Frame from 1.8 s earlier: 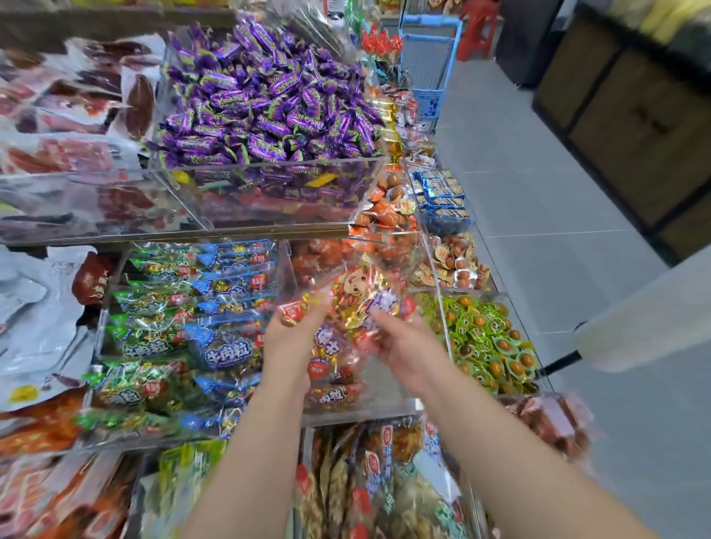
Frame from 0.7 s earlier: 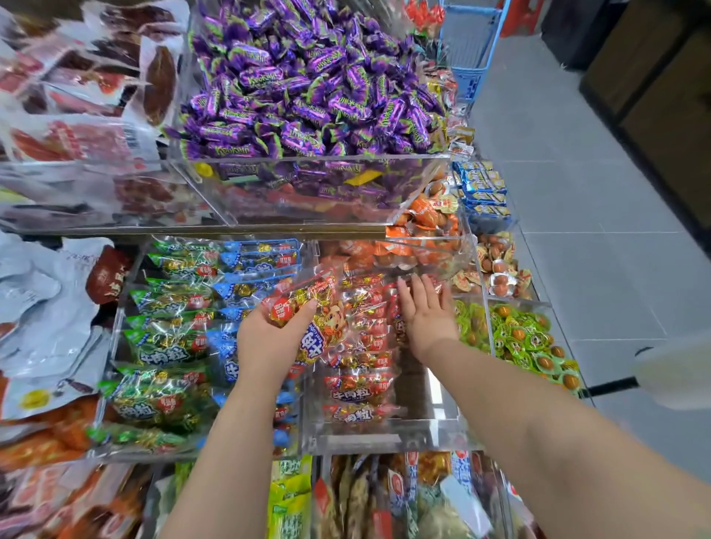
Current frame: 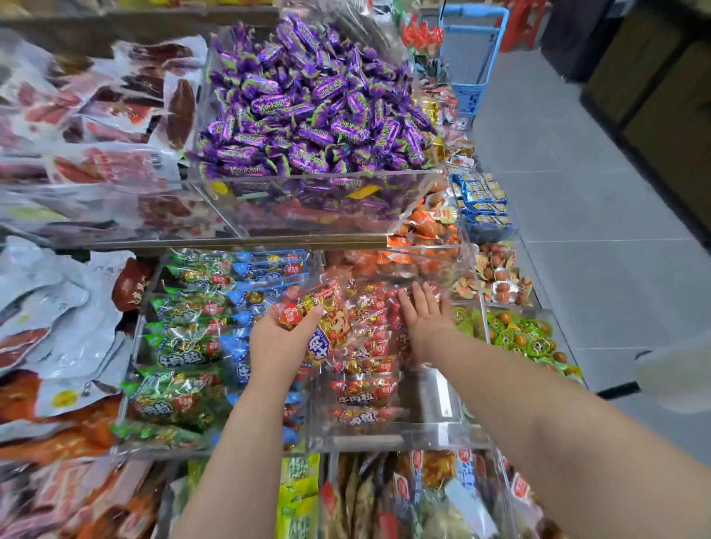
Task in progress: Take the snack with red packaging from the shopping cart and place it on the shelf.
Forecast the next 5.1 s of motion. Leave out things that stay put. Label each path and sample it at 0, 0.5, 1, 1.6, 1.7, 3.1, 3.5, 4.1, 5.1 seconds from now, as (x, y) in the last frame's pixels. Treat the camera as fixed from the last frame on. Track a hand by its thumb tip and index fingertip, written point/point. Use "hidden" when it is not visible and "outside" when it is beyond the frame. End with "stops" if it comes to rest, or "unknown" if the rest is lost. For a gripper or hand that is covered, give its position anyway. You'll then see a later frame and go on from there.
red beef snack packet: (416, 300) (427, 384) (427, 384) hidden hidden hidden hidden hidden hidden
red beef snack packet: (315, 322) (353, 325) (446, 329) (420, 342) (419, 342) (415, 329) (427, 353) (427, 353) hidden
left hand: (320, 304)/(303, 315) (330, 301)/(329, 315) (326, 333)/(282, 287) (321, 336)/(282, 291) (321, 336)/(281, 291) (322, 331)/(282, 290) (424, 395)/(422, 377) outside outside
right hand: (416, 355)/(405, 285) (340, 345)/(343, 343) (441, 321)/(461, 314) (435, 385)/(400, 327) (446, 376)/(404, 318) (408, 360)/(400, 297) (505, 413)/(492, 400) outside outside

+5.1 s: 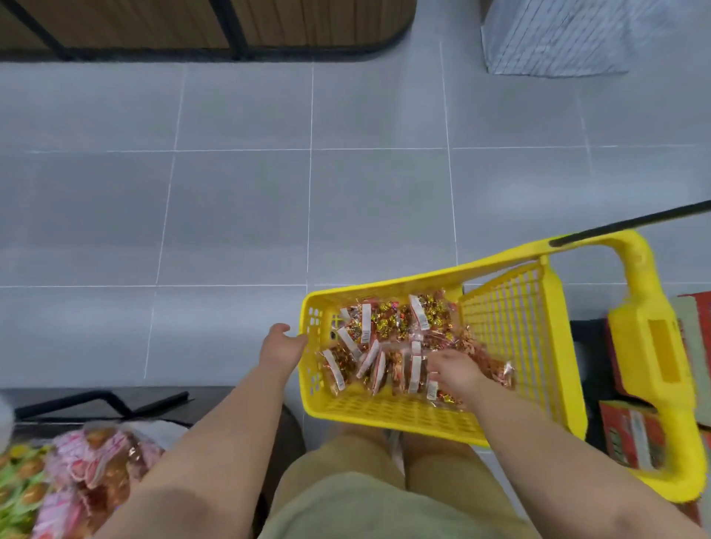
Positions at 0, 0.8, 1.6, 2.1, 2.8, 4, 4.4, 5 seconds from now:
red beef snack packet: hidden (432, 308) (396, 342) (346, 347) (342, 353) outside outside outside
red beef snack packet: hidden hidden (440, 305) (436, 310) (438, 314) outside outside outside
left hand: (306, 338)/(288, 330) (306, 324)/(311, 333) (390, 328)/(381, 322) (349, 339)/(341, 334) (348, 345)/(340, 340) outside outside outside
right hand: (431, 358)/(425, 360) (416, 317)/(443, 304) (416, 344)/(411, 342) (422, 305)/(454, 310) (444, 327)/(447, 318) outside outside outside

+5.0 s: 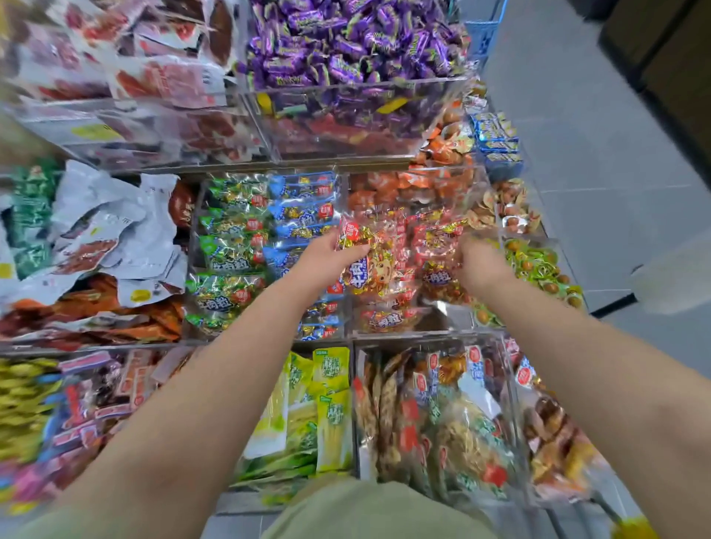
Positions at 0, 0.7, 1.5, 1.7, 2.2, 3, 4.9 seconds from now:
red beef snack packet: (369, 259) (375, 255) (397, 267) (416, 270) (437, 262) (438, 259) (500, 333)
red beef snack packet: (442, 262) (438, 242) hidden hidden hidden hidden hidden
left hand: (368, 240)/(332, 225) (373, 236)/(343, 231) (387, 244)/(391, 250) (409, 245)/(411, 256) (376, 282)/(348, 222) (353, 278)/(338, 215) outside
right hand: (464, 268)/(459, 261) (448, 279)/(435, 232) (403, 305)/(398, 244) (421, 290)/(414, 241) (450, 275)/(456, 231) (432, 301)/(426, 241) outside

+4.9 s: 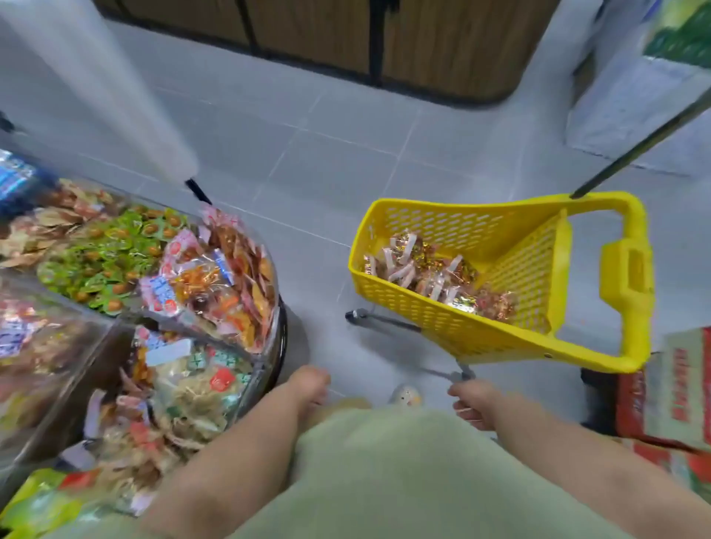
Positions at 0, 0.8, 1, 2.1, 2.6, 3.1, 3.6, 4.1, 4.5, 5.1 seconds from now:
red beef snack packet: hidden hidden (500, 289) (439, 267) (405, 265) (414, 255) hidden hidden hidden hidden
red beef snack packet: hidden hidden hidden (505, 296) (500, 301) (437, 256) (405, 261) (380, 250) (351, 270) (144, 374)
red beef snack packet: hidden (464, 307) (464, 307) (464, 307) (464, 307) (464, 307) (453, 308) (448, 280) (427, 258) (229, 300)
left hand: (321, 383)/(324, 384) (406, 266)/(408, 270) (405, 246)/(407, 254) (436, 262)/(438, 262) (405, 255)/(406, 256) (434, 235)/(431, 251) (407, 255)/(402, 253) (386, 243)/(379, 242) (354, 261)/(346, 260) (138, 369)/(121, 373)
right hand: (453, 394)/(453, 398) (503, 283)/(497, 287) (494, 296)/(495, 303) (498, 291)/(510, 300) (500, 303)/(502, 311) (440, 254)/(441, 255) (450, 301)/(460, 310) (456, 269)/(469, 274) (437, 257)/(438, 259) (222, 302)/(226, 293)

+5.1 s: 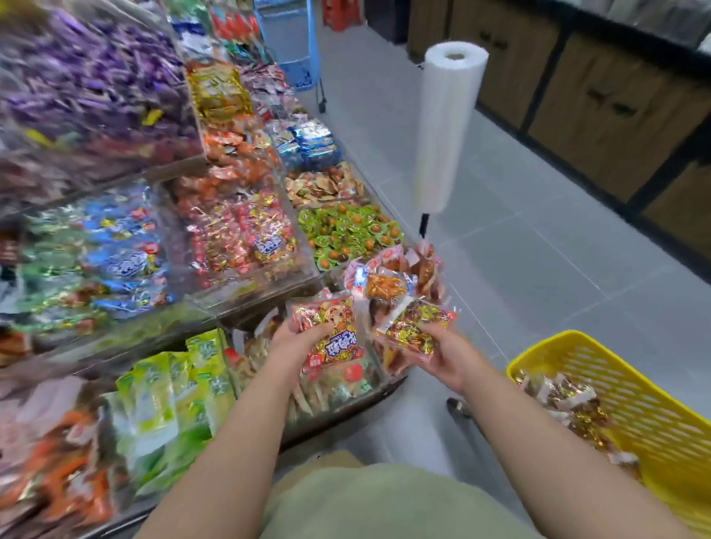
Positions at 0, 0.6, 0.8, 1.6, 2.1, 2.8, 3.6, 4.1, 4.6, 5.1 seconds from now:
red beef snack packet: hidden hidden hidden hidden hidden hidden (203, 233) (193, 237) (195, 236) (211, 215)
red beef snack packet: (328, 331) (184, 255) (169, 236) (190, 221) (185, 218) (191, 214) (251, 167) (271, 244) (268, 237) (249, 246)
red beef snack packet: (414, 327) (256, 223) (245, 225) (261, 228) (262, 236) (227, 232) (227, 232) hidden hidden hidden
left hand: (330, 326)/(315, 318) (183, 246)/(175, 249) (165, 224)/(164, 233) (184, 207)/(168, 221) (182, 204)/(172, 216) (189, 200)/(187, 217) (199, 212)/(187, 214) (186, 222)/(166, 220) (175, 217)/(173, 221) (193, 214)/(193, 208)
right hand: (411, 325)/(412, 318) (269, 220)/(275, 218) (260, 214)/(270, 220) (284, 256)/(251, 222) (265, 269)/(248, 223) (195, 218)/(223, 177) (256, 167)/(266, 161) (279, 264)/(270, 258) (290, 252)/(253, 219) (226, 208)/(233, 206)

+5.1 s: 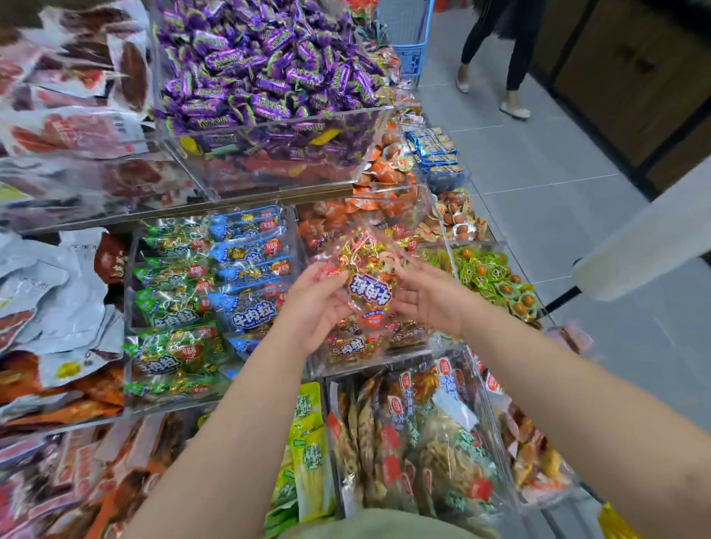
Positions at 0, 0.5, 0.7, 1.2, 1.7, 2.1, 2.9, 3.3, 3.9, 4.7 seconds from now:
red beef snack packet: (368, 278) (415, 298) (401, 327) (401, 321) (402, 319) (400, 308) (400, 296) (406, 312) hidden hidden
left hand: (348, 274)/(347, 264) (356, 332)/(363, 332) (353, 330)/(349, 335) (358, 325)/(346, 334) (348, 326)/(347, 340) (353, 331)/(348, 341) (361, 332)/(355, 329) (379, 333)/(376, 345) outside outside
right hand: (391, 275)/(391, 267) (411, 292)/(411, 282) (402, 323)/(387, 319) (424, 323)/(419, 320) (400, 334)/(378, 331) (424, 325)/(382, 289) (405, 330)/(382, 270) (403, 328)/(399, 302) outside outside

